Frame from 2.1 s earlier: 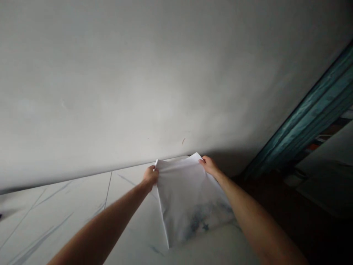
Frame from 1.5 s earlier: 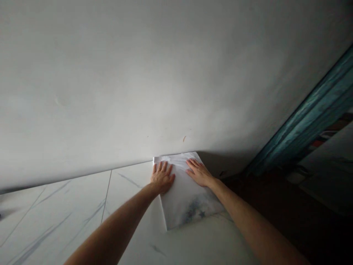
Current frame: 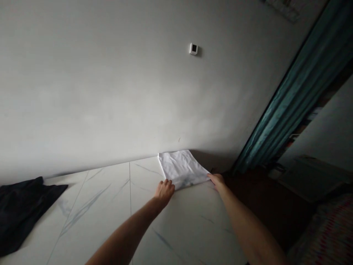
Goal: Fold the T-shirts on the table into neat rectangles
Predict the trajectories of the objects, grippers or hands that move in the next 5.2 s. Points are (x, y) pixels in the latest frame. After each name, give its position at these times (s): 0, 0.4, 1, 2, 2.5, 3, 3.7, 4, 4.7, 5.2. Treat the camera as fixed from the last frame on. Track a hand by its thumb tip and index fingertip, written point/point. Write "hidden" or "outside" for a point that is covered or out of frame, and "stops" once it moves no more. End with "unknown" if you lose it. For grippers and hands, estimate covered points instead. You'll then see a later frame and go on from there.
white printed T-shirt: (183, 169) (193, 180) (194, 187) (193, 185) (190, 188) (182, 189) stops
black T-shirt with collar trim: (17, 213) (17, 213) (17, 213) (17, 213) (17, 213) (17, 213) (17, 213) (17, 213) hidden (107, 248)
left hand: (172, 189)/(173, 190) (188, 210)/(188, 210) (190, 180)/(187, 171) (171, 201)/(170, 185) unknown

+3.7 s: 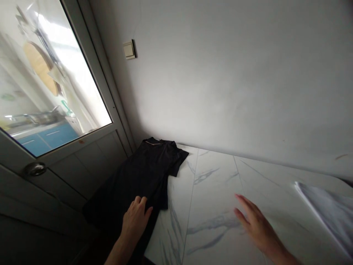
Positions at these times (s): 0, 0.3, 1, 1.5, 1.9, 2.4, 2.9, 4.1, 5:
black T-shirt with collar trim: (135, 188) (135, 188) (132, 184) (211, 209) (220, 226) (215, 216) (221, 210) (215, 225) (219, 222)
left hand: (148, 207)/(147, 205) (145, 213)/(143, 208) (138, 200)/(141, 207) unknown
right hand: (235, 208)/(232, 194) (183, 164)/(183, 159) (181, 142)/(180, 142) (252, 160)/(252, 155) (288, 207)/(289, 200) (284, 188)/(283, 185) (291, 165)/(290, 164) outside outside

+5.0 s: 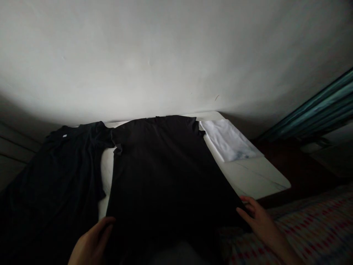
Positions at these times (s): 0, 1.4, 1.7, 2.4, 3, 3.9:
black T-shirt with collar trim: (168, 173) (165, 174) (165, 174) (165, 174) (165, 174) (164, 165)
left hand: (112, 228)/(116, 223) (134, 154)/(131, 147) (144, 153)/(144, 144) (144, 134)/(143, 128) (147, 129)/(147, 124) (99, 133)/(100, 134)
right hand: (236, 207)/(236, 200) (177, 149)/(179, 140) (169, 150)/(168, 141) (166, 133)/(166, 126) (166, 126)/(165, 121) (169, 126)/(170, 121)

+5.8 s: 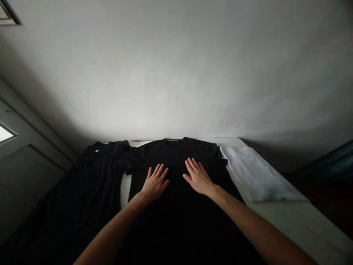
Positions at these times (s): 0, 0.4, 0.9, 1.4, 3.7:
left hand: (166, 181)/(167, 170) (165, 185)/(165, 173) (150, 213)/(149, 196) outside/(123, 246) (125, 172)/(123, 174)
right hand: (184, 174)/(185, 162) (214, 197)/(217, 182) (223, 217)/(223, 198) (224, 218)/(225, 198) (222, 226)/(221, 207)

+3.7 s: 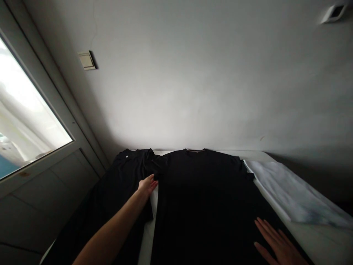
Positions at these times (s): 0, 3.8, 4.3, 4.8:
black T-shirt with collar trim: (207, 213) (213, 204) (213, 205) (217, 210)
right hand: (258, 245)/(253, 224) (172, 154)/(174, 156) (173, 151)/(173, 151) (196, 182)/(195, 181)

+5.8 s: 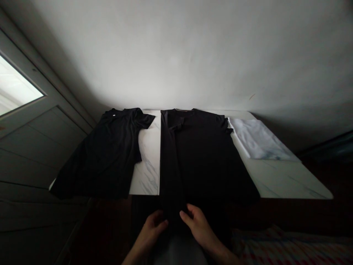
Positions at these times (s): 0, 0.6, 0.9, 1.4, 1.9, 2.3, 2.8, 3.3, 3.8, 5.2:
black T-shirt with collar trim: (201, 162) (203, 157) (193, 152) (192, 146) (193, 144) (194, 145) (194, 147) (195, 150) (196, 153) (203, 159)
left hand: (168, 222)/(168, 217) (163, 127)/(166, 126) (162, 113)/(165, 109) (163, 114)/(164, 114) (167, 112)/(168, 112) (169, 112)/(170, 111) (173, 117)/(171, 113) (172, 118)/(170, 115) (172, 120)/(169, 116) (168, 146)/(169, 138)
right hand: (179, 211)/(176, 211) (184, 157)/(181, 158) (182, 119)/(182, 118) (180, 119)/(181, 119) (186, 121)/(189, 117) (188, 123)/(191, 119) (186, 123)/(194, 118) (183, 127)/(191, 119) (185, 129)/(190, 121) (172, 169)/(173, 154)

